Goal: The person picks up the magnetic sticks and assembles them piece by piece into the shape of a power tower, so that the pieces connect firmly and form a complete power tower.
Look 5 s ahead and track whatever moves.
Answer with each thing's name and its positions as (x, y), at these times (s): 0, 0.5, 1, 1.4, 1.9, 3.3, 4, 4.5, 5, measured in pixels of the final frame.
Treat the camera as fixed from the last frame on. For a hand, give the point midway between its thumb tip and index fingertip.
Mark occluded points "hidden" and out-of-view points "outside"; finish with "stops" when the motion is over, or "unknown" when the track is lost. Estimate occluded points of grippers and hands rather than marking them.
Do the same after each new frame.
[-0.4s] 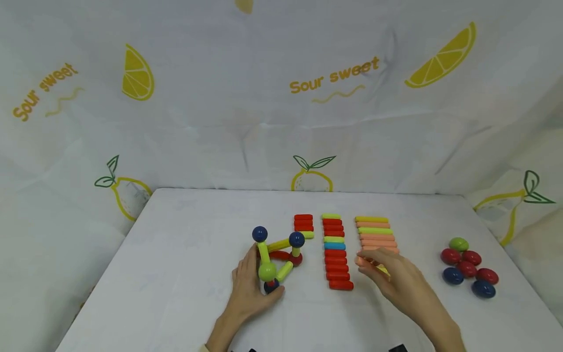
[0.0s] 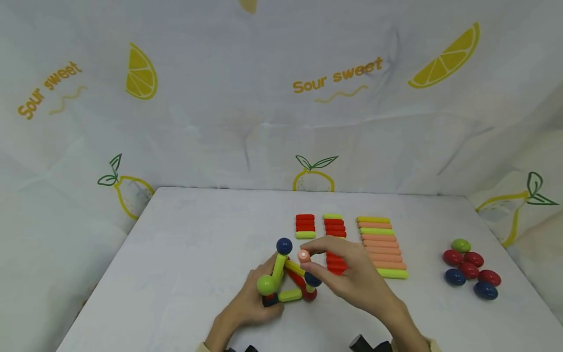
magnetic stick-and-ball tower: (287, 275) (286, 275) (285, 274) (282, 272) (290, 273) (286, 273) (279, 271) (275, 267) (275, 268)
long peach magnetic stick: (304, 257) (288, 284) (286, 289) (285, 285) (291, 285) (286, 286) (275, 282) (267, 279) hidden
short lime magnetic stick: (305, 235) (305, 235) (305, 235) (305, 235) (305, 235) (291, 277) (278, 280) (266, 265) (264, 264)
left hand: (288, 278) (298, 282) (300, 285) (296, 283) (293, 283) (283, 278) (280, 279) (263, 252) (278, 259)
right hand: (309, 263) (288, 292) (290, 296) (286, 288) (305, 243) (290, 282) (282, 286) (310, 227) (308, 236)

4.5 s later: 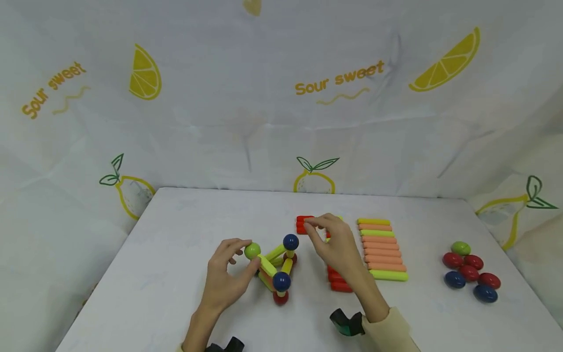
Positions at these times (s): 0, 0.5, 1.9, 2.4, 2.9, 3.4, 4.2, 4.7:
long peach magnetic stick: (268, 280) hidden hidden hidden hidden hidden (277, 262) hidden
short lime magnetic stick: (267, 266) (265, 265) (271, 256) (272, 253) (271, 254) (269, 245) (277, 253) (281, 252)
short red magnetic stick: (303, 231) (304, 234) (280, 272) (276, 273) (275, 273) (264, 265) (262, 267) (267, 265)
short red magnetic stick: (301, 225) (301, 225) (301, 225) (301, 225) (301, 225) (301, 225) (302, 235) (286, 246)
left hand: (264, 252) (279, 260) (275, 271) (275, 273) (270, 266) (261, 253) (271, 267) (273, 273)
right hand: (311, 228) (308, 237) (282, 279) (280, 279) (308, 222) (308, 230) (305, 238) (285, 250)

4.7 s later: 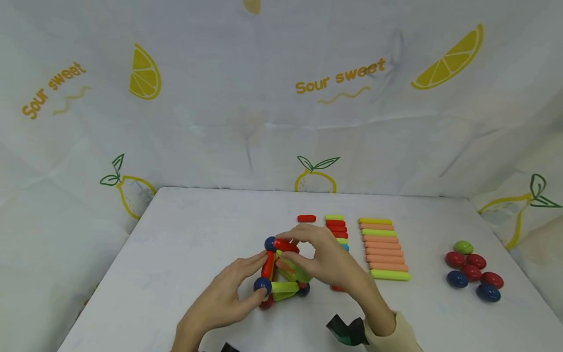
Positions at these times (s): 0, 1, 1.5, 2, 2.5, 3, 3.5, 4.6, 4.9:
short lime magnetic stick: (282, 252) (291, 251) (293, 255) stops
short red magnetic stick: (267, 265) (275, 257) stops
short red magnetic stick: (286, 246) (279, 278) (277, 276) (286, 277) stops
short red magnetic stick: (306, 218) (306, 218) (306, 218) (305, 219) (301, 228) (285, 226) (285, 229) stops
right hand: (286, 250) (282, 284) (279, 273) (305, 216) (303, 228) (289, 229) (288, 232) (344, 296) (338, 285)

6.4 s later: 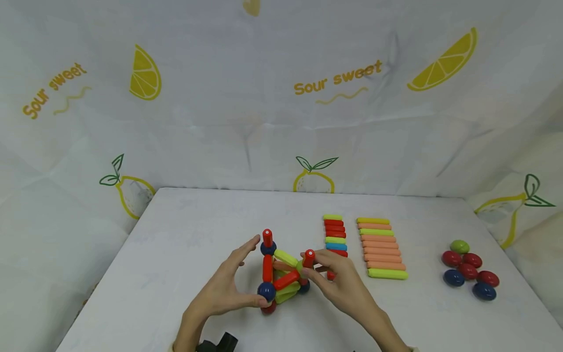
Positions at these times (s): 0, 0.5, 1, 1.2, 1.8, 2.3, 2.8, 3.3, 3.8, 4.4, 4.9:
short lime magnetic stick: (287, 258) (280, 259) (273, 259) (268, 260) (265, 260) (268, 259) stops
short red magnetic stick: (267, 269) (264, 276) (265, 280) (266, 281) (272, 280) (278, 277) stops
short red magnetic stick: (287, 280) (285, 282) (287, 275) (286, 271) (286, 263) (288, 260) stops
short red magnetic stick: (267, 238) (257, 246) (249, 255) (246, 260) (248, 267) (253, 268) stops
red magnetic stick: (309, 259) (301, 253) (292, 243) (287, 239) (277, 233) stops
red magnetic stick: (332, 276) (332, 276) (332, 276) (332, 276) (337, 276) (329, 266) (301, 266) stops
dark blue magnetic ball: (453, 278) (453, 278) (453, 278) (453, 278) (453, 278) (453, 278) (453, 278) (453, 278) (452, 278) (443, 277) (354, 221)
left hand: (272, 270) (271, 275) (273, 278) (272, 279) (278, 272) (284, 269) (285, 268) (283, 269) (268, 280) stops
right hand: (307, 273) (300, 266) (299, 252) (319, 244) (338, 283) (330, 270) (304, 270) (352, 255) (448, 275) (444, 277) (356, 225)

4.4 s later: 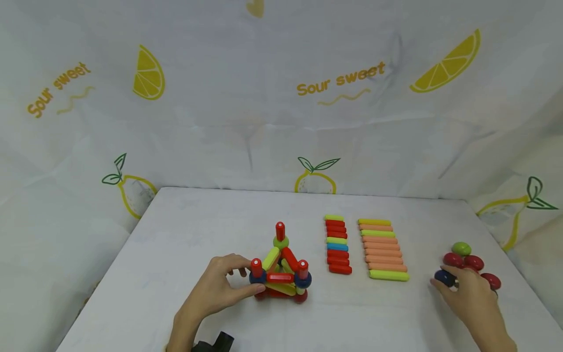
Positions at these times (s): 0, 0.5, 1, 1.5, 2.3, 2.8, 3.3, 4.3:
dark blue magnetic ball: (445, 279) (356, 222) (278, 216) stops
dark blue magnetic ball: (486, 293) (486, 293) (486, 293) (486, 293) (486, 293) (486, 293) (426, 282) (304, 258)
right hand: (446, 279) (358, 226) (281, 220) (281, 223) (314, 218) (477, 266) unknown

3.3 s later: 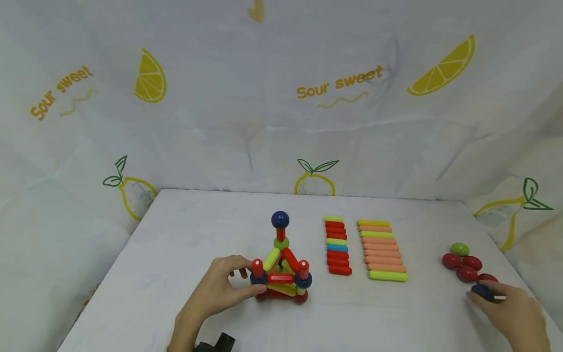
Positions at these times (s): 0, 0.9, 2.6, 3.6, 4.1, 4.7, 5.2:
dark blue magnetic ball: (421, 281) (304, 257) stops
red magnetic ball: (451, 261) (451, 261) (442, 259) (283, 233) (254, 259) stops

